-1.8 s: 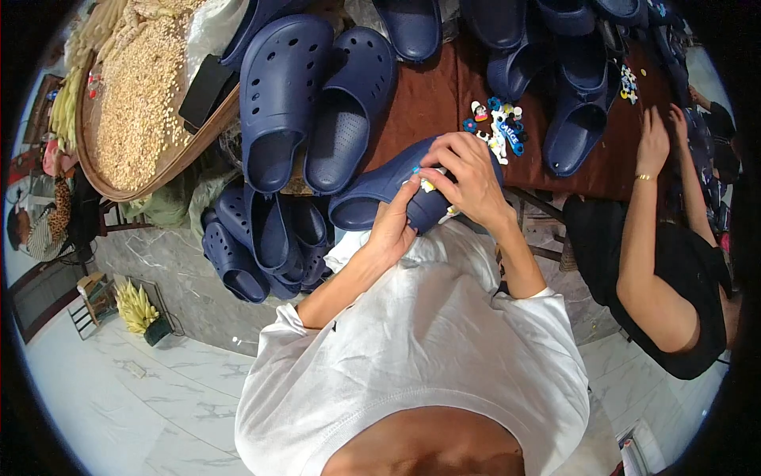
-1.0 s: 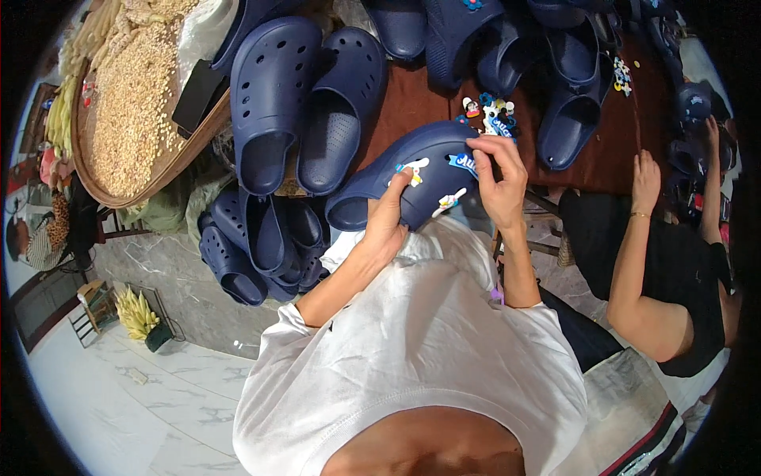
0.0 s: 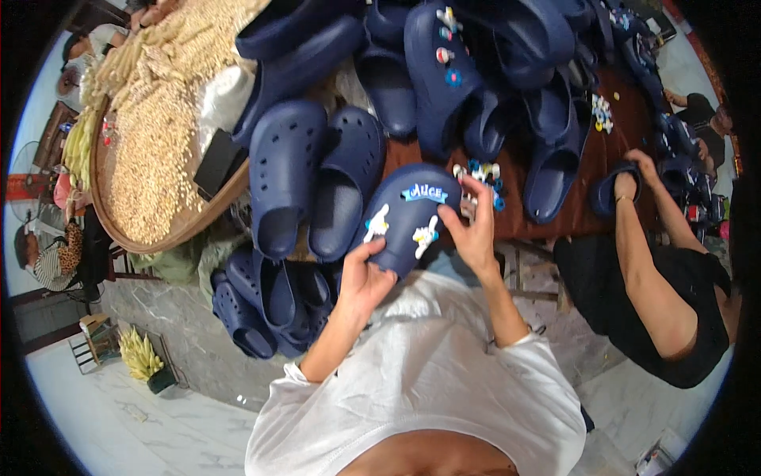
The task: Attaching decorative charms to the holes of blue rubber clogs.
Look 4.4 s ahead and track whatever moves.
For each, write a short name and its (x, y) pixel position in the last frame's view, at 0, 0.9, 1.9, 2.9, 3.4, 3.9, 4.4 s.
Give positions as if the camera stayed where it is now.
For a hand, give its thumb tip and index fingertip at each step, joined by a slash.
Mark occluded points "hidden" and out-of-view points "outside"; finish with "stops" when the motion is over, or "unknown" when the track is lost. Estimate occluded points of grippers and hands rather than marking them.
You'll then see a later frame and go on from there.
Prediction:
navy clog with Alice charm: (404, 220) (403, 49) (394, 8) hidden hidden hidden hidden
navy clog with open holes: (346, 178) (346, 178) (347, 175) (387, 220) (388, 215) (386, 218) (389, 227)
I-heart-soccer charm: hidden hidden hidden hidden hidden (483, 181) (437, 194)
left hand: (379, 239)/(393, 224) (349, 230)/(360, 205) (335, 226)/(329, 208) (355, 238)/(353, 220) (380, 246)/(384, 230) (381, 212)/(388, 203) (392, 220)/(400, 208)
right hand: (440, 210)/(464, 180) (431, 93)/(437, 74) (354, 212)/(371, 172) (425, 232)/(429, 221) (494, 179)/(501, 167) (482, 185)/(488, 177) (441, 200)/(444, 192)

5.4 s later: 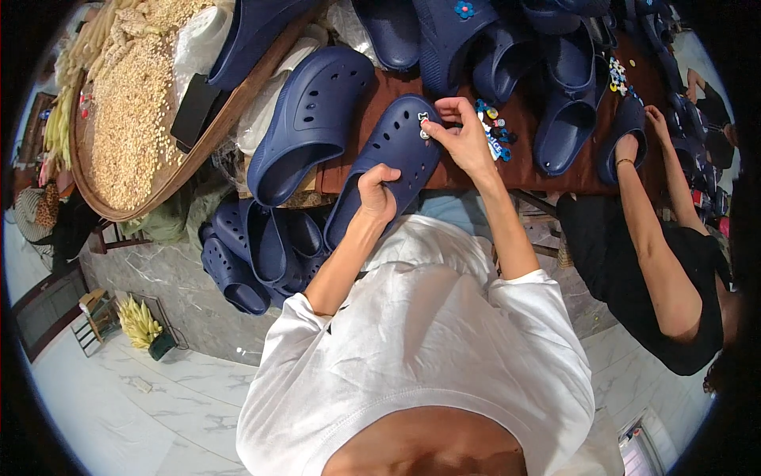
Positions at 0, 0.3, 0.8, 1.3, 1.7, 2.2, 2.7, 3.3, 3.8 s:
navy clog with open holes: (388, 169) (388, 179) (383, 189) (382, 193) (379, 196) (379, 192) (385, 185) (387, 176) (386, 171)
I-heart-soccer charm: (423, 125) (426, 142) (425, 154) (428, 156) (426, 161) (423, 161) (416, 147) (412, 131) (413, 126)
pink and white cartoon charm: (466, 116) (466, 116) (466, 116) (466, 116) (466, 116) (466, 116) (465, 115) (466, 120) (422, 172)
left hand: (394, 175)/(408, 142) (390, 189)/(406, 154) (396, 204)/(409, 171) (403, 200)/(415, 180) (408, 215)/(411, 204) (397, 215)/(408, 178) (385, 185)/(395, 167) (378, 161)/(394, 150) (406, 170)/(406, 156)
right hand: (426, 122)/(435, 105) (424, 142)/(427, 114) (424, 154)/(424, 122) (430, 155)/(434, 144) (427, 159)/(436, 135) (419, 160)/(425, 132) (465, 127)/(467, 113) (471, 123)/(476, 120) (428, 167)/(429, 166)

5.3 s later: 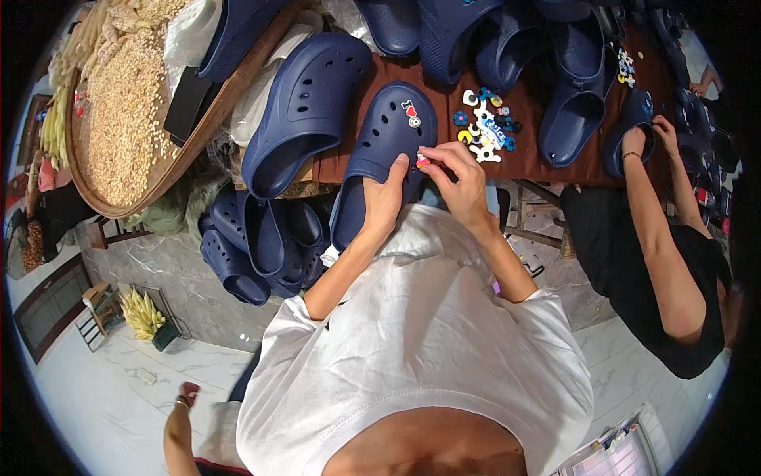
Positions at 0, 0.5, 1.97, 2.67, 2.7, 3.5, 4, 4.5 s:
yellow ring charm: (465, 137) (465, 137) (427, 131) stops
left hand: (402, 156)/(395, 146) (406, 157)/(396, 144) (396, 164)/(405, 147) (397, 165)/(407, 153) (397, 164)/(407, 155) (396, 173)/(409, 154) stops
right hand: (426, 167)/(426, 150) (440, 159)/(437, 142) (425, 141)/(433, 126) (426, 134)/(432, 126) (426, 134)/(433, 126) (422, 135)/(431, 117) (417, 134)/(421, 103) (422, 138)/(431, 125)

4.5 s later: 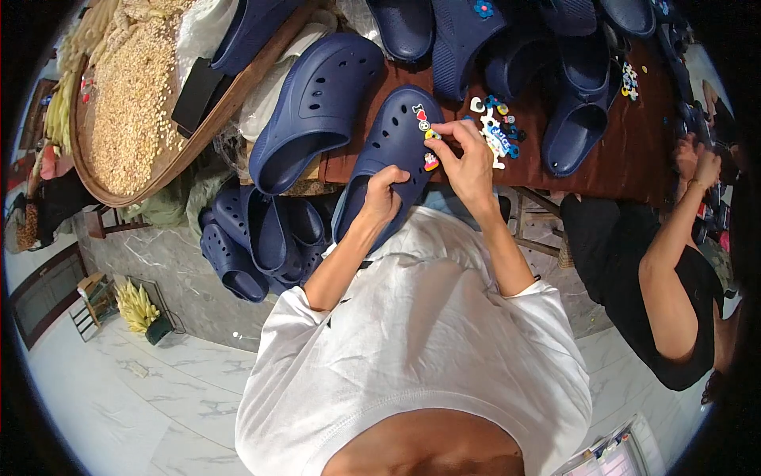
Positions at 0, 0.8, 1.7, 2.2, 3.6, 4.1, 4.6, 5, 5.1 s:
navy clog with open holes: (389, 163) (392, 165) (390, 173) (390, 172) (364, 182) (387, 183) stops
I-heart-soccer charm: (421, 117) (425, 123) (423, 130) (425, 131) (431, 164) (433, 152) stops
pink and white cartoon charm: (430, 162) (432, 169) (427, 176) (429, 177) hidden (428, 200) stops
yellow ring charm: (432, 136) (437, 143) (432, 150) (435, 151) (429, 177) (440, 174) stops
blue flower charm: (467, 123) (467, 123) (467, 123) (468, 124) (430, 148) (418, 140) stops
left hand: (400, 173)/(411, 159) (402, 181)/(418, 156) (397, 177)/(412, 151) (383, 168)/(397, 142) (399, 202)/(406, 177) (382, 187)/(400, 160) (381, 178)/(393, 159) stops
right hand: (429, 143)/(438, 130) (432, 144)/(449, 112) (444, 148)/(450, 129) (468, 128)/(470, 114) (432, 150)/(432, 109) (436, 146)/(440, 115) (443, 147)/(447, 127) (473, 113)/(483, 98) (470, 110)/(481, 98)

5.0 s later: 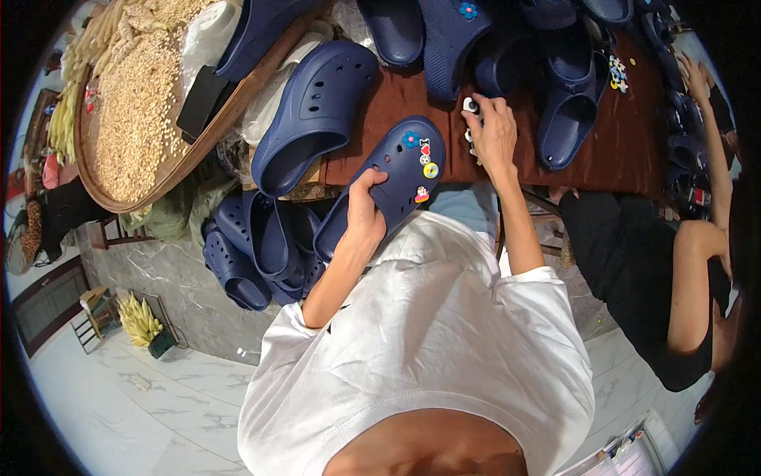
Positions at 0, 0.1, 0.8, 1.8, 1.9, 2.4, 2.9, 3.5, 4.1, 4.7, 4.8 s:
I-heart-soccer charm: (424, 151) (426, 152) hidden hidden hidden hidden hidden hidden hidden (448, 159) hidden
pink and white cartoon charm: (421, 194) (421, 196) (428, 189) (439, 187) (438, 187) (433, 189) (432, 194) (434, 196) (429, 202) stops
yellow ring charm: (430, 170) (431, 172) hidden (451, 168) (452, 168) hidden hidden hidden (447, 186) (441, 183) hidden
blue flower charm: (410, 139) (412, 140) (425, 135) hidden hidden hidden hidden hidden (445, 159) (438, 152) (434, 151)
white and red round charm: (470, 106) (469, 107) (423, 155) (433, 146) (436, 146) (422, 146) (418, 156) (421, 156) (429, 168) (421, 160) (418, 160)
left hand: (381, 174)/(391, 161) (382, 173)/(391, 162) (396, 171)/(402, 165) (428, 157)/(430, 148) (426, 154)/(428, 145) (410, 157)/(418, 154) (409, 163)/(413, 159) (408, 169)/(410, 162) (414, 183)/(414, 172) (406, 178)/(409, 167) (405, 180)/(409, 167)
right hand: (466, 113)/(475, 99) (463, 111)/(473, 99) (433, 152)/(428, 146) (444, 139)/(434, 131) (444, 138)/(434, 129) (431, 145)/(428, 134) (428, 156)/(425, 143) (424, 162)/(429, 141) (431, 171)/(438, 128) (420, 163)/(428, 123) (418, 163)/(424, 124)

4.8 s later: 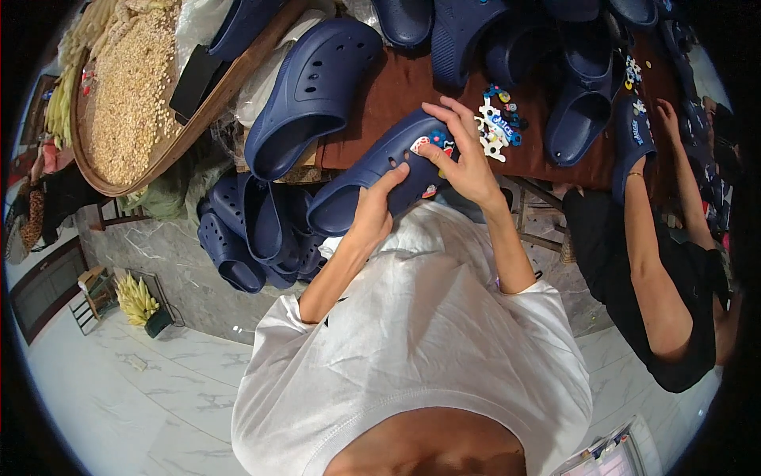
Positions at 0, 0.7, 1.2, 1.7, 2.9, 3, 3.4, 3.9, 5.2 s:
I-heart-soccer charm: hidden hidden hidden hidden (432, 130) (433, 127) hidden hidden (443, 146)
pink and white cartoon charm: (429, 190) (430, 188) (427, 189) (430, 189) (427, 174) (431, 172) (436, 177) hidden (430, 185)
blue flower charm: (438, 138) hidden hidden (439, 135) (417, 117) (418, 115) (435, 119) (443, 130) hidden
white and red round charm: (420, 146) (415, 157) (409, 152) (407, 151) (449, 101) (449, 101) hidden hidden hidden
small pale blue charm: hidden hidden hidden hidden (478, 123) (469, 126) (425, 136) (431, 142) (416, 135)
left hand: (405, 167)/(410, 153) (409, 168)/(409, 151) (411, 155)/(408, 146) (405, 155)/(406, 147) (384, 148)/(398, 139) (389, 150)/(402, 138) (412, 163)/(416, 143) (414, 173)/(414, 154) (400, 163)/(412, 151)
right hand: (420, 150)/(429, 109) (420, 156)/(424, 146) (414, 149)/(416, 140) (420, 157)/(420, 143) (482, 134)/(488, 128) (474, 132)/(475, 124) (430, 141)/(431, 131) (435, 145)/(445, 133) (418, 142)/(417, 127)

